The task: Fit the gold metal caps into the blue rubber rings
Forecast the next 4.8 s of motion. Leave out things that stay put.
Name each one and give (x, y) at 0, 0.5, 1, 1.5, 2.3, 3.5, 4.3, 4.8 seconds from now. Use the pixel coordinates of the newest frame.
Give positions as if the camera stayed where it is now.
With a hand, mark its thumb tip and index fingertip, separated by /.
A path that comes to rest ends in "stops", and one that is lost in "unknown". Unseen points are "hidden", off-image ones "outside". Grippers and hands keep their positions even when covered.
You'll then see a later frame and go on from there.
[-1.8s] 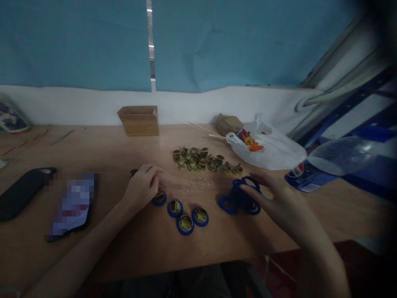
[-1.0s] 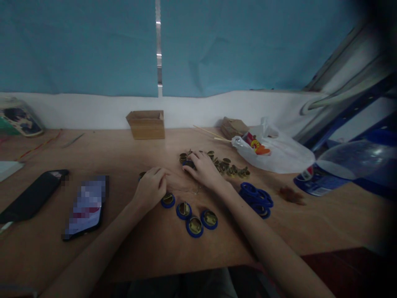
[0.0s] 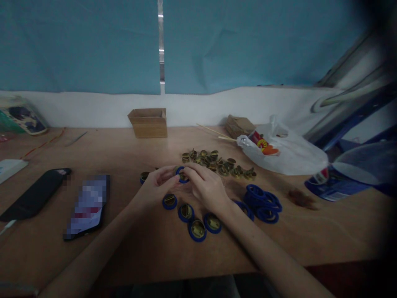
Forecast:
gold metal cap: (183, 175) (181, 174) (183, 174) (181, 174) (180, 175) (180, 174) (174, 171) (176, 174)
left hand: (183, 176)/(184, 168) (181, 175)/(181, 167) (182, 177)/(182, 168) (180, 176)/(183, 168) (180, 178)/(179, 168) (182, 177)/(183, 169) (179, 177)/(174, 166) (181, 182)/(177, 173)
right hand: (190, 176)/(180, 173) (190, 172)/(185, 169) (190, 170)/(184, 170) (189, 168)/(181, 168) (185, 172)/(178, 172) (187, 172)/(182, 174) (193, 170)/(194, 170) (200, 191)/(198, 181)

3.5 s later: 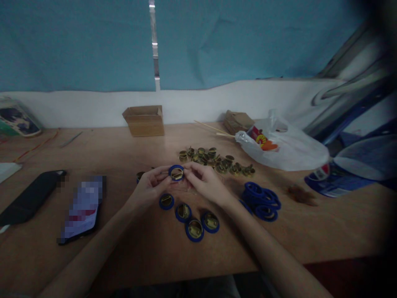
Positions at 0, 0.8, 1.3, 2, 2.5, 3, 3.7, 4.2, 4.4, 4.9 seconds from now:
left hand: (177, 177)/(179, 168) (175, 177)/(170, 165) (177, 181)/(172, 172) (179, 183)/(175, 175) (179, 182)/(175, 175) (179, 182)/(174, 175) (175, 179)/(170, 172) (175, 180)/(171, 174) stops
right hand: (183, 171)/(178, 173) (190, 169)/(191, 169) (198, 189)/(196, 179) (196, 185)/(198, 178) (195, 184)/(200, 180) (194, 184)/(200, 180) (194, 182)/(200, 180) (201, 181)/(206, 180) (200, 183)/(206, 182) (201, 179)/(203, 182)

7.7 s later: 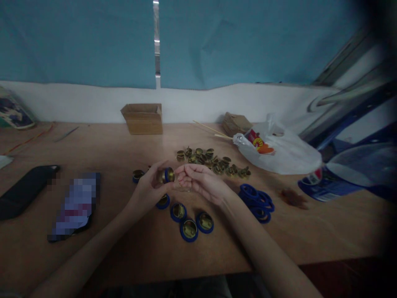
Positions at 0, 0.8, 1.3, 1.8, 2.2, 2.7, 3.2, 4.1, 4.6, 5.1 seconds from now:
left hand: (175, 181)/(169, 162) (173, 180)/(173, 168) (174, 180)/(172, 168) (169, 170)/(171, 173) (167, 173)/(175, 172) (167, 174)/(174, 172) (167, 176)/(174, 173) (168, 174)/(175, 173) (169, 173)/(175, 174) (168, 173)/(171, 169)
right hand: (184, 167)/(177, 171) (177, 178)/(177, 180) (173, 181)/(176, 184) (173, 183)/(174, 187) (175, 184)/(171, 188) (175, 184)/(171, 188) (176, 184)/(171, 188) (176, 186)/(175, 191) (175, 187)/(174, 192) (175, 178)/(179, 178)

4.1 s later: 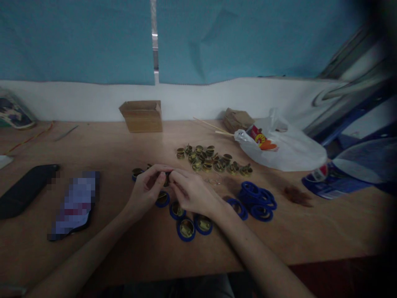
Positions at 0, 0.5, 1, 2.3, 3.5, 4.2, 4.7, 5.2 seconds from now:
blue rubber ring: hidden hidden hidden hidden (205, 160) (194, 163) (174, 173) (173, 170)
gold metal cap: hidden hidden hidden hidden hidden (195, 163) (175, 172) (175, 171)
left hand: (166, 173)/(173, 171) (167, 172)/(173, 172) (166, 172)/(169, 168) (169, 184)/(172, 179) (164, 177)/(168, 179) (164, 175)/(169, 175) (173, 173)/(177, 172) (174, 176)/(176, 166)
right hand: (175, 185)/(174, 190) (174, 186)/(173, 191) (174, 177)/(178, 177) (189, 161)/(191, 169) (204, 163)/(200, 155) (199, 161)/(197, 164) (184, 177)/(173, 174) (181, 174)/(176, 162)

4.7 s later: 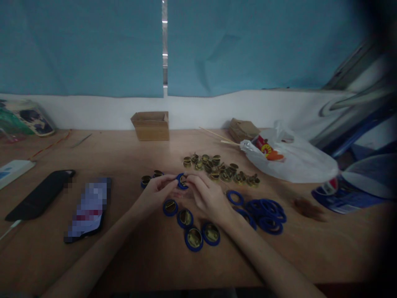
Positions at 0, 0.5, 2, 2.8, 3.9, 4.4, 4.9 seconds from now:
blue rubber ring: (182, 181) (182, 178) (179, 179) (175, 177) (178, 185) stops
gold metal cap: (183, 180) (183, 180) (179, 182) (174, 176) (178, 184) stops
left hand: (182, 181)/(185, 181) (183, 185)/(184, 175) (175, 180)/(181, 178) (178, 181)/(173, 174) (184, 191)/(176, 179) stops
right hand: (192, 186)/(182, 182) (190, 183)/(185, 171) (189, 182)/(182, 178) (230, 174)/(230, 177) (216, 195)/(215, 191) (214, 193)/(216, 194) (213, 192)/(215, 193)

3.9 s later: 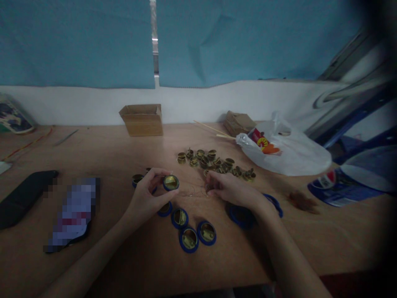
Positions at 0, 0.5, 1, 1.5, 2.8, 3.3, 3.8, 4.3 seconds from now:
left hand: (177, 190)/(169, 177) (178, 191)/(170, 177) (178, 192)/(171, 178) (178, 193)/(171, 179) (178, 192)/(172, 180) (179, 193)/(172, 181) (179, 193)/(172, 181) (174, 190)/(176, 183)
right hand: (212, 192)/(211, 188) (209, 189)/(211, 190) (209, 189)/(211, 190) (209, 188)/(210, 190) (206, 186)/(207, 190) (205, 186)/(206, 190) (202, 183)/(204, 190) (196, 173)/(204, 187)

